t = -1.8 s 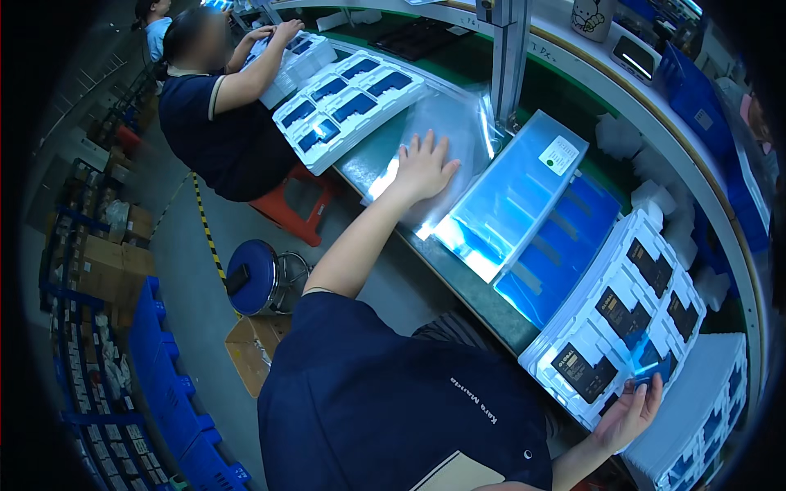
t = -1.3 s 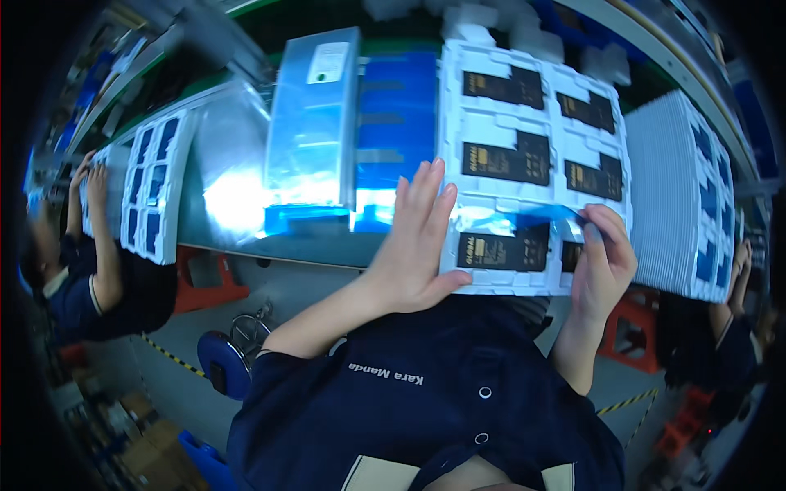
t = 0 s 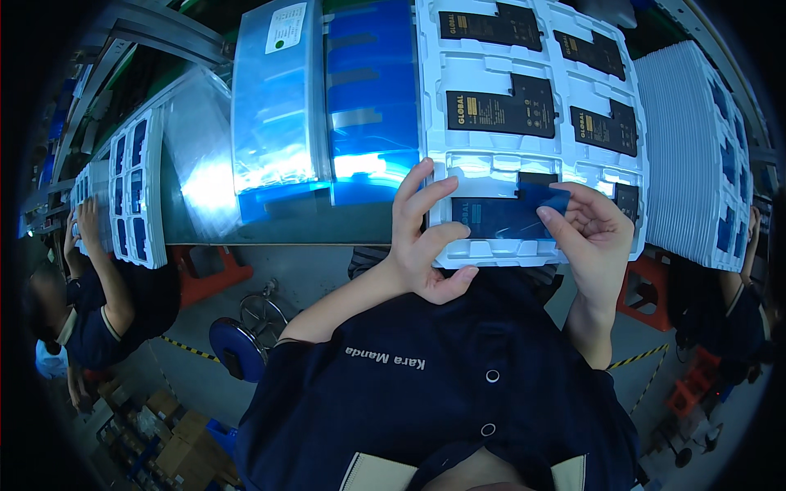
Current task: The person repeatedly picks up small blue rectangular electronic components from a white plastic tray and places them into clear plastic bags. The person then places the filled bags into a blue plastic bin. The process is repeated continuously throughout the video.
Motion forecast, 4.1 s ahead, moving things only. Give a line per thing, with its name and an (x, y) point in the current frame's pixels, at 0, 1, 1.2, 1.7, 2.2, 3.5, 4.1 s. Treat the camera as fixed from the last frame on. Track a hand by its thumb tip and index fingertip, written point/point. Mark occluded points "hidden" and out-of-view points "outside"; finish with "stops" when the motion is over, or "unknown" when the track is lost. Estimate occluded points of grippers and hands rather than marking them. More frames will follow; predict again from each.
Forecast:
blue protective film: (506, 215) (501, 198) (502, 190) (494, 208) (504, 207) stops
blue protective film: hidden hidden hidden hidden hidden (555, 237) (661, 247)
left hand: (470, 265)/(460, 230) (440, 258)/(425, 215) (252, 273)/(224, 276) (201, 290)/(181, 304) (394, 168)/(367, 130) (564, 251)/(561, 212) (555, 301)/(531, 287)
right hand: (546, 212)/(552, 185) (532, 159)/(528, 121) (528, 156)/(525, 118) (522, 182)/(522, 137) (511, 198)/(520, 153) (602, 264)/(618, 241) (690, 259)/(698, 239)

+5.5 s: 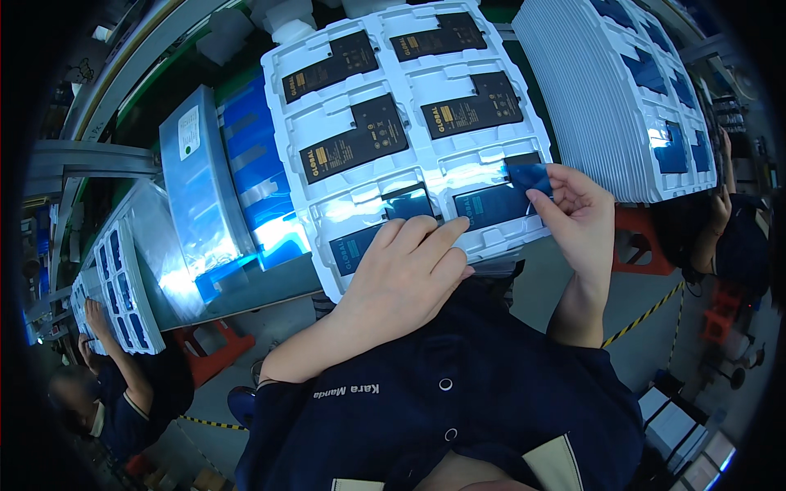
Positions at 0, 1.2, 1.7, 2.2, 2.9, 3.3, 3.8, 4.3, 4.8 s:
blue protective film: hidden (352, 191) (424, 71) (388, 144) (363, 148) (355, 145) stops
blue protective film: hidden hidden hidden hidden hidden (281, 163) (256, 176) (282, 171) (379, 77)
clear plastic backing sheets: hidden (327, 233) (282, 276) (311, 257) (290, 273) (292, 221) (308, 235) (320, 218) (335, 220)
left hand: (458, 274)/(448, 265) (321, 190)/(322, 183) (316, 210)/(299, 196) (296, 233)/(304, 219) (303, 228)/(308, 220) (255, 149)/(268, 134) (296, 183)/(291, 144) (299, 180)/(303, 183) (319, 205)/(313, 195)
right hand: (534, 196)/(539, 162) (394, 190)/(386, 160) (441, 62)/(434, 45) (403, 124)/(403, 95) (399, 133)/(394, 105) (385, 99)/(364, 80) (373, 133)/(345, 107) (362, 169)/(360, 143) (498, 76)/(500, 51)

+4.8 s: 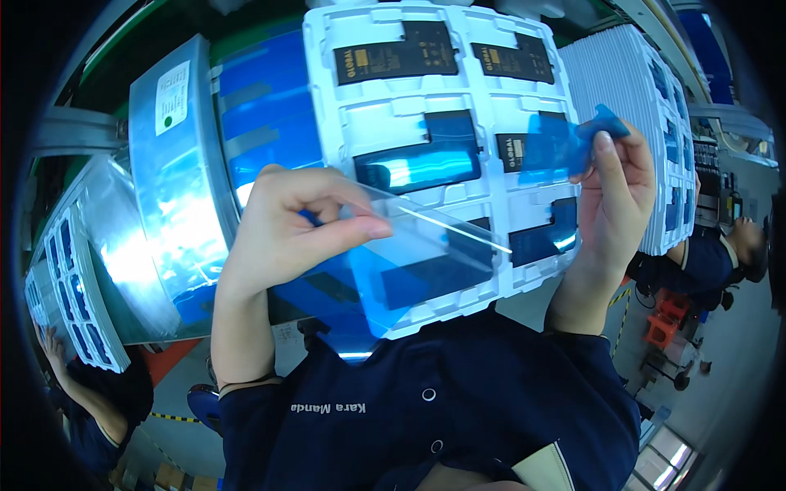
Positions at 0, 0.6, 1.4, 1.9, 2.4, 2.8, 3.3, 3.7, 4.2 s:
blue protective film: (562, 142) (550, 145) (547, 147) (557, 135) stops
blue protective film: hidden hidden hidden hidden (346, 167) (351, 142) (357, 161) (376, 142) (405, 25)
clear plastic backing sheets: (399, 252) (376, 241) (378, 245) (370, 257) (323, 200) (349, 217) (351, 223) (353, 208) (384, 208)
left hand: (380, 231)/(368, 215) (300, 205)/(295, 184) (298, 209)/(291, 185) (300, 225)/(298, 198) (189, 120)/(328, 123) (290, 150)/(294, 97) (332, 163)/(324, 122) (322, 151)/(308, 178) (338, 158)/(326, 158)
right hand: (594, 143)/(597, 115) (568, 148)/(575, 126) (561, 147)/(566, 127) (573, 148)/(608, 114) (459, 152)/(403, 136) (438, 156)/(404, 82) (400, 154)/(394, 118) (409, 131)/(402, 113) (454, 24)/(450, 17)

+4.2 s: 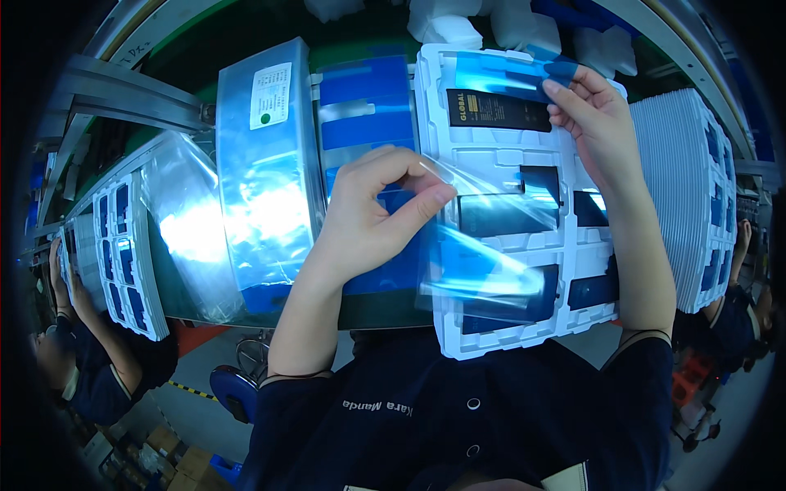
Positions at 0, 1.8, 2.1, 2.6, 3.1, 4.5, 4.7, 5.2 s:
blue protective film: (510, 76) (496, 106) stops
blue protective film: (479, 270) (467, 170) (464, 163) (452, 170) (547, 103) (512, 73) (532, 62) (575, 72)
clear plastic backing sheets: (479, 245) (459, 239) (454, 245) (449, 246) (378, 226) (190, 192) (200, 193) (192, 227)
left hand: (445, 194)/(433, 190) (410, 161)/(415, 132) (420, 169)/(420, 139) (422, 178)/(413, 148) (334, 202)/(324, 173) (163, 177)/(138, 176) (193, 179)/(167, 174) (171, 219)/(173, 206)
right hand: (553, 84)/(548, 74) (523, 148)/(519, 109) (507, 167)/(497, 138) (501, 157)/(488, 144) (572, 105)/(557, 86) (567, 92)/(555, 75) (572, 89)/(564, 67) (621, 89)/(617, 72)

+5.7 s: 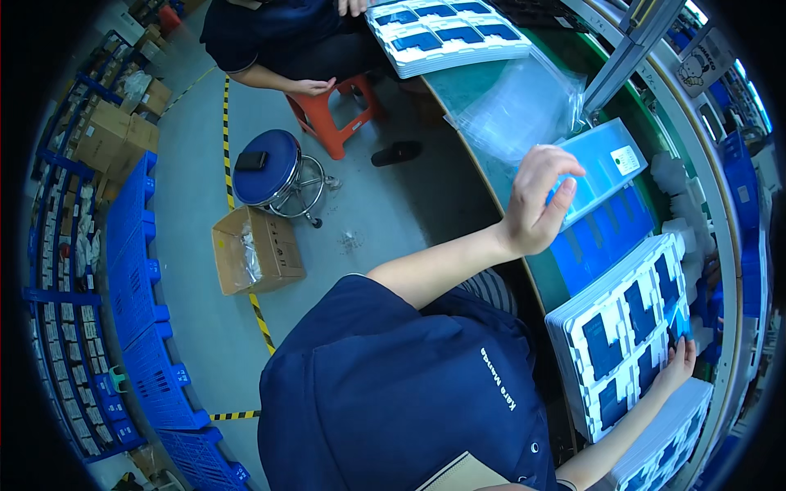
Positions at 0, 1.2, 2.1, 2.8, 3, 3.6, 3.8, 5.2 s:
white plastic battery tray: (629, 338) (629, 338) (629, 338) (629, 338) (629, 338) (629, 338) (629, 338) (646, 348)
blue protective film: (679, 323) (695, 358) (695, 363) (661, 348) (657, 341) (655, 341) (660, 342) (684, 467)
left hand: (569, 181)/(577, 173) (680, 362)/(696, 319) (665, 373)/(685, 332) (643, 359)/(674, 311) (641, 357)/(670, 304) (642, 359)/(670, 308) (644, 359)/(668, 320) (603, 305)/(613, 274)
right hand: (684, 341)/(688, 337) (695, 364)/(694, 364) (698, 377)/(697, 374) (678, 361)/(683, 362) (675, 357)/(678, 360) (673, 357)/(675, 360) (672, 358)/(673, 361) (619, 443)/(630, 435)

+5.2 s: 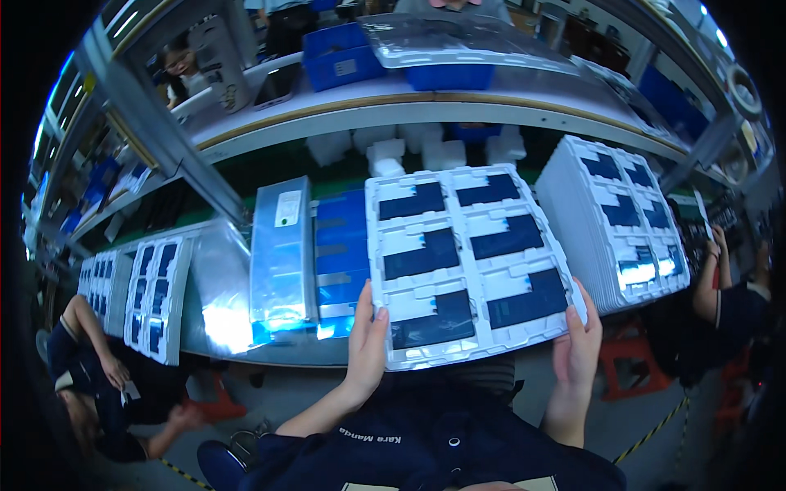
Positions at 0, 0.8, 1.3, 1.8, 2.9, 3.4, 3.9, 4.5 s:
white plastic battery tray: (467, 255) (612, 278) (629, 241) (633, 218) (629, 216) (627, 229) (629, 231) (623, 223)
tall stack of white trays: (612, 223) (612, 223) (612, 223) (612, 223) (612, 237) (615, 245) (613, 250) (598, 241)
left hand: (387, 313)/(370, 282) (524, 358)/(511, 253) (611, 333)/(623, 276) (636, 304)/(640, 256) (560, 142)/(553, 143) (567, 150)/(553, 150) (573, 152)/(562, 143) (368, 310)/(360, 283)
right hand: (566, 309)/(570, 280) (641, 379)/(653, 343) (677, 315)/(686, 319) (682, 265)/(686, 260) (682, 269)/(685, 264) (682, 278)/(685, 272) (684, 283)/(687, 278) (521, 327)/(541, 304)

